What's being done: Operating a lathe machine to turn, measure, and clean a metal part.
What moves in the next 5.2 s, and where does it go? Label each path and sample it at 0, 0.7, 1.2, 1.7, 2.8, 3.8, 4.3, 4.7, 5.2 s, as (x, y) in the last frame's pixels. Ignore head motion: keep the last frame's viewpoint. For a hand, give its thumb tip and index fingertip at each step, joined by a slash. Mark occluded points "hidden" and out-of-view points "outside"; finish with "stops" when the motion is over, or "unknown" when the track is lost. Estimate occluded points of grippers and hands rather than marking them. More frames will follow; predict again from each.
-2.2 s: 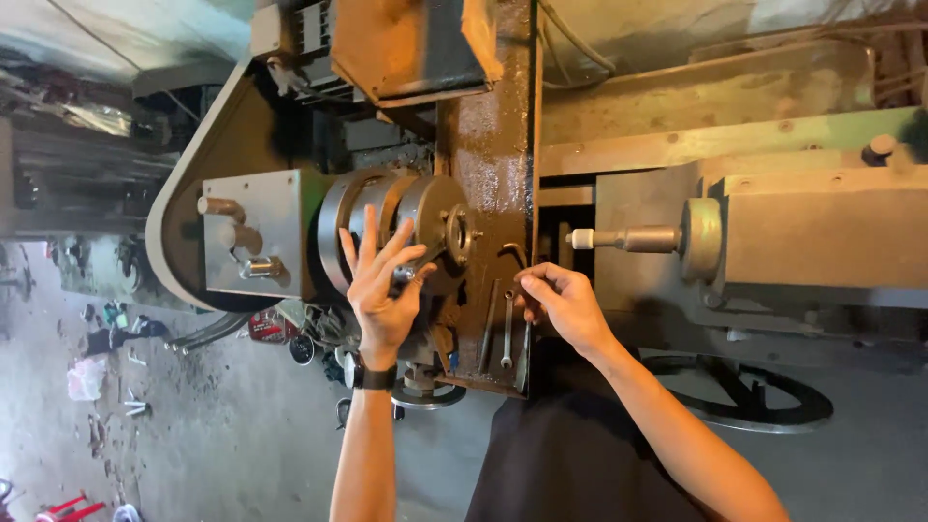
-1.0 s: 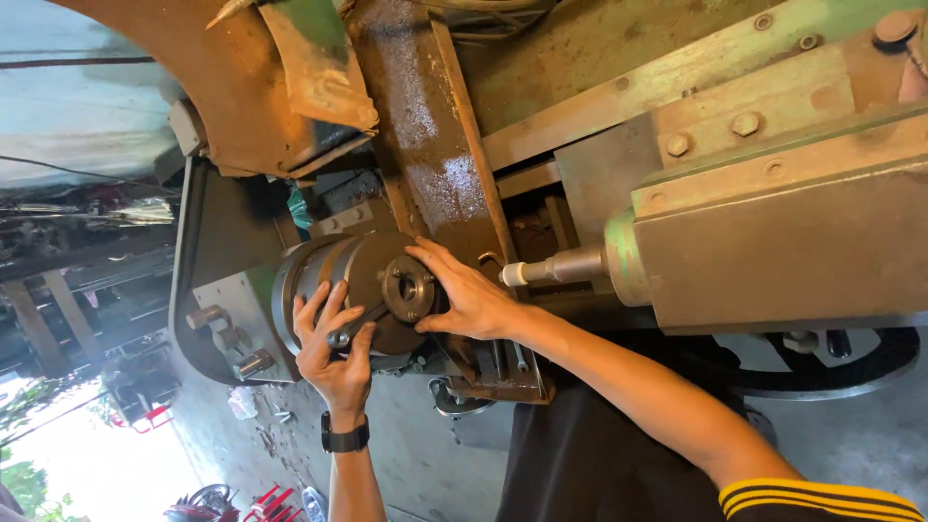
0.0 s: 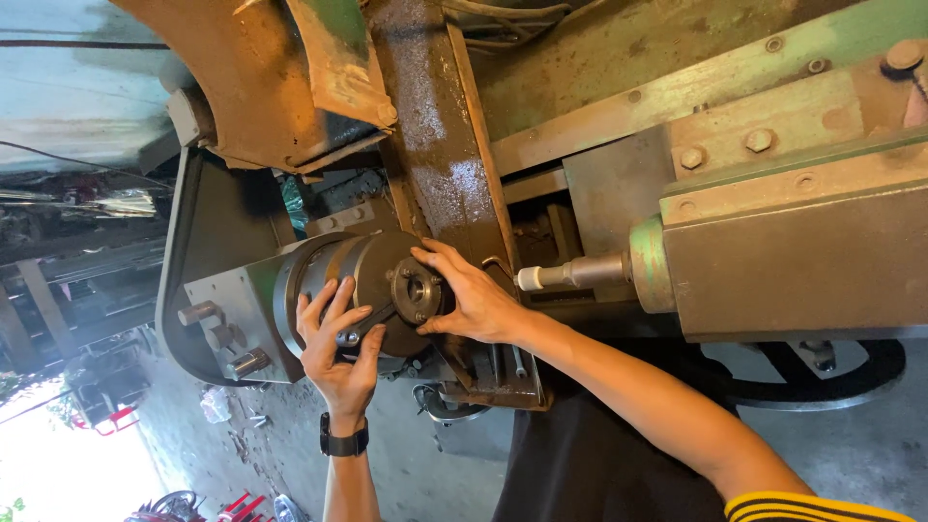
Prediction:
round steel lathe chuck: (348, 287) (347, 299) (336, 317) stops
metal ring part with connecting rod: (416, 290) (411, 302) (407, 323) (443, 300) (409, 292) hidden hidden hidden hidden
left hand: (382, 324)/(369, 309) (379, 332)/(367, 321) (374, 312)/(345, 283) (434, 266)/(429, 250) (435, 326)/(424, 313) (424, 321)/(407, 279) (424, 319)/(404, 276) (424, 317)/(409, 282) (402, 350)/(379, 301)
right hand: (423, 335)/(414, 250) (424, 339)/(413, 257) (422, 339)/(414, 256) (423, 340)/(419, 255) (433, 307)/(415, 253) (422, 323)/(412, 262) (439, 278)/(441, 265) (426, 294)/(430, 281) (483, 267)/(489, 266)

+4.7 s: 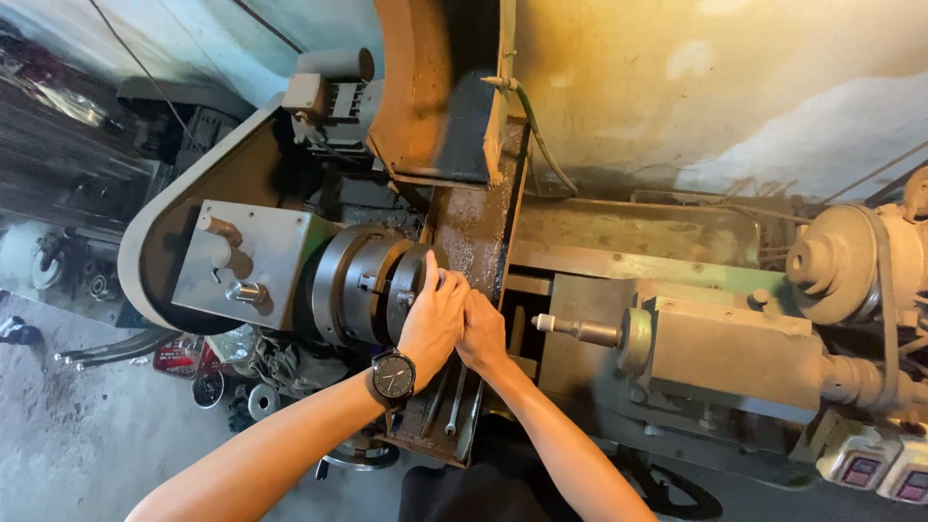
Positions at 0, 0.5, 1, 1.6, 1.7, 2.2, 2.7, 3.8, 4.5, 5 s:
small silver wrench: (457, 400) (457, 400) (452, 408) (445, 350) (434, 340) (420, 340) (445, 337) (437, 346) (416, 346) (444, 381)
left hand: (451, 317)/(451, 287) (453, 322)/(465, 276) (352, 246)/(338, 220) (349, 241)/(322, 220) (348, 240)/(323, 222) (351, 241)/(333, 228) (329, 309)/(301, 284) (334, 291)/(310, 266) (337, 267)/(320, 245) (334, 271)/(317, 248)
right hand: (448, 306)/(456, 298) (481, 314)/(483, 317) (460, 365)/(467, 348) (446, 362)/(457, 333) (440, 350)/(451, 321) (427, 349)/(438, 319) (455, 348)/(467, 319) (456, 346)/(463, 329) (435, 350)/(449, 326) (461, 372)/(485, 364)

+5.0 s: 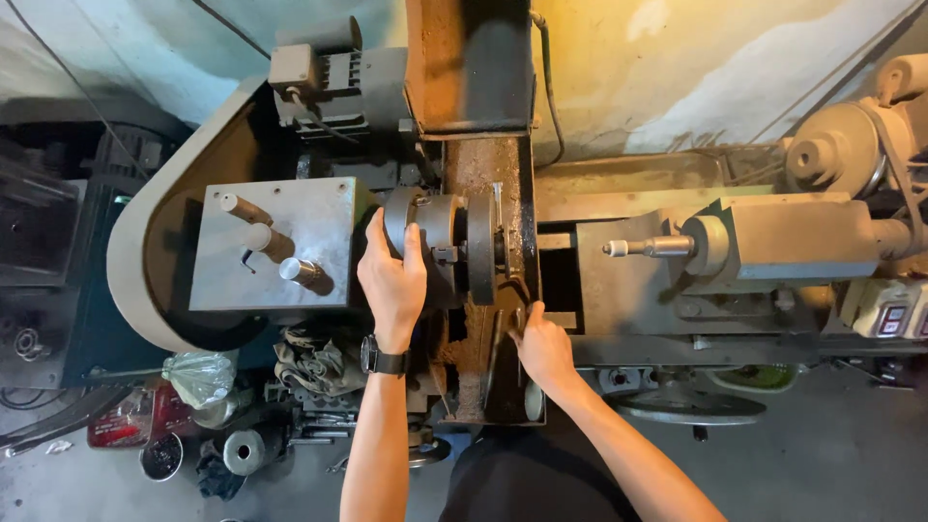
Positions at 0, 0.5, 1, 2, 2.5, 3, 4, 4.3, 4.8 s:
round steel lathe chuck: (439, 248) (449, 247) (419, 256) (431, 253) (428, 257) (429, 254) (405, 259) (454, 243) (442, 245)
small silver wrench: (521, 334) (560, 336) stops
dark steel rod: (492, 360) (507, 374) (616, 341) (670, 268) (607, 139) (549, 116) (640, 107) (636, 112) (594, 110)
left hand: (412, 226)/(385, 208) (416, 216)/(392, 199) (416, 191)/(390, 201) (405, 292)/(376, 283) (411, 190)/(390, 188) (410, 185)/(382, 191) (422, 344)/(401, 329) (410, 214)/(392, 192) (406, 200)/(387, 188)
right hand: (515, 332)/(537, 319) (504, 370)/(500, 365) (545, 379)/(539, 372) (575, 304)/(566, 300) (531, 155)/(529, 168) (484, 150)/(494, 163) (549, 124)/(543, 140) (551, 126)/(552, 147) (515, 133)/(516, 138)

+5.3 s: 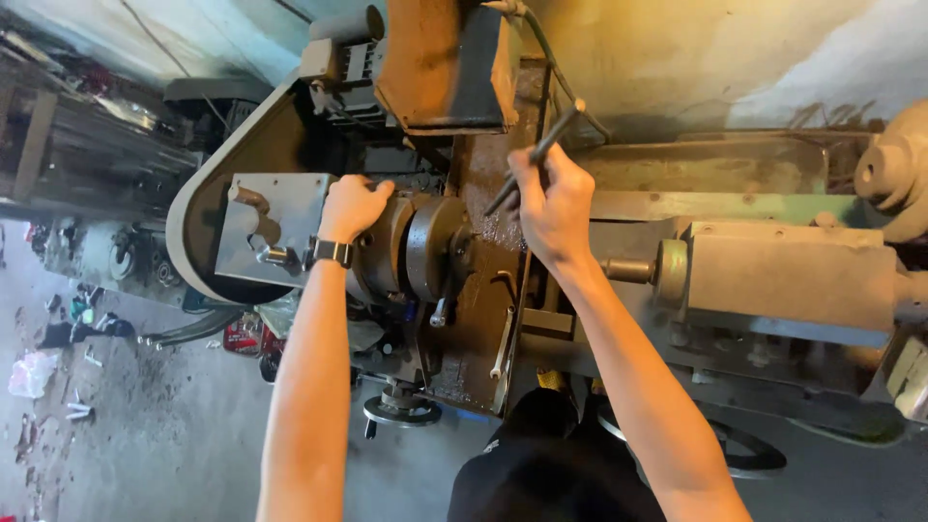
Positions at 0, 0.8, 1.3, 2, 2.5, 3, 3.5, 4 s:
small silver wrench: (503, 342) (503, 342) (503, 342) (503, 342) (503, 342) (503, 342) (503, 342) (506, 320)
dark steel rod: (535, 157) (553, 164) (449, 150) (479, 128) (508, 143) (523, 139) (514, 313) (452, 351)
left hand: (389, 183)/(368, 185) (348, 296)/(328, 283) (371, 191)/(357, 187) (371, 198)/(356, 196) (405, 327)/(395, 309) (381, 181)/(370, 170) (397, 179)/(381, 175) (381, 186)/(362, 185)
right hand: (517, 154)/(516, 167) (537, 159)/(535, 170) (439, 161)/(457, 170) (465, 121)/(469, 128) (491, 140)/(498, 153) (506, 134)/(515, 151) (508, 322)/(503, 310) (483, 358)/(479, 347)

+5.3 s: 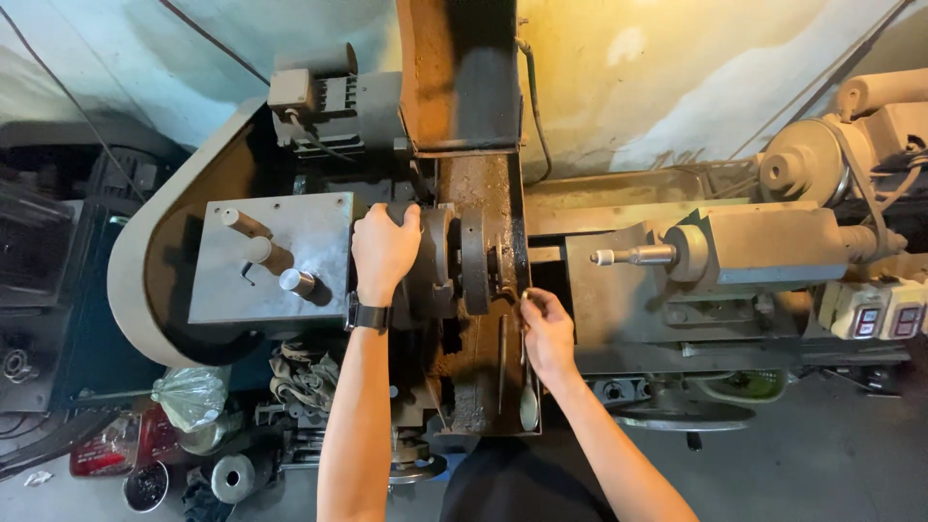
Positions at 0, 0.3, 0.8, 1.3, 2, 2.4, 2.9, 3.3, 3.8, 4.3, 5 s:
small silver wrench: (523, 307) (514, 288) (510, 288) (526, 293) (509, 285) (513, 306) (530, 336) (513, 286) (505, 291) (522, 367) (501, 364)
grey-brown cloth rag: (302, 377) (302, 377) (302, 377) (302, 377) (302, 377) (302, 377) (302, 377) (302, 377) (302, 377) (302, 377) (346, 451)
left hand: (415, 206)/(383, 207) (417, 208)/(384, 209) (417, 206)/(385, 209) (409, 208)/(381, 208) (410, 226)/(378, 211) (406, 233)/(378, 219) (412, 291)/(376, 274) (410, 234)/(381, 217) (408, 252)/(378, 229) (406, 248)/(375, 229) outside
right hand: (528, 304)/(528, 292) (516, 289)/(512, 276) (510, 289)/(509, 278) (529, 292)/(526, 283) (510, 288)/(508, 276) (510, 284)/(507, 280) (532, 293)/(530, 286) (518, 288)/(514, 276) (510, 287)/(508, 281) (519, 345)/(523, 328) (349, 443)/(333, 423)

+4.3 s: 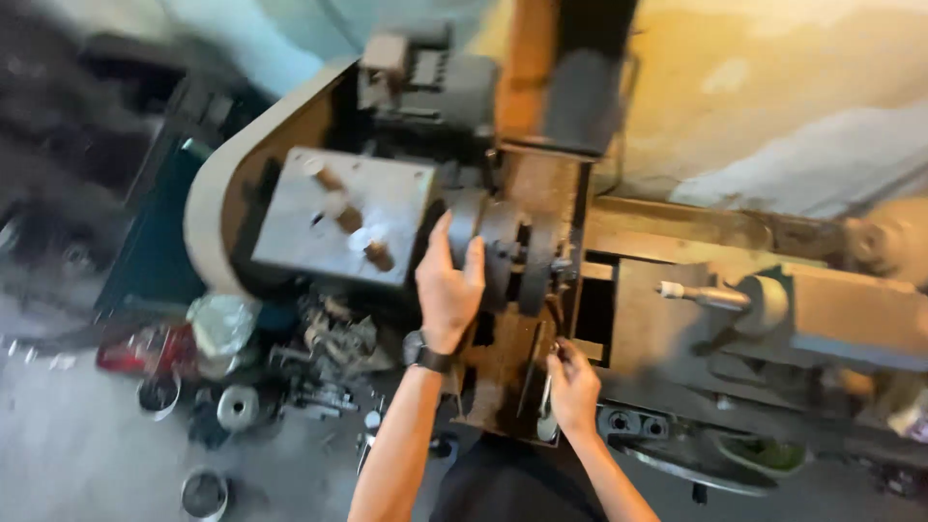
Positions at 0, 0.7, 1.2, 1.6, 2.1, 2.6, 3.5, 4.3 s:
small silver wrench: (551, 380) (530, 372) stops
grey-brown cloth rag: (345, 339) (338, 433) (300, 484) (400, 348) (334, 449) (324, 337) hidden hidden
left hand: (476, 239)/(450, 213) (268, 491)/(226, 474) (292, 484)/(296, 461) (421, 451)/(407, 400) (337, 451)/(329, 434) (366, 353)/(300, 357) outside/(772, 510) (680, 505)/(679, 482)
right hand: (553, 357)/(559, 342) (376, 414)/(363, 390) outside/(379, 499) unknown

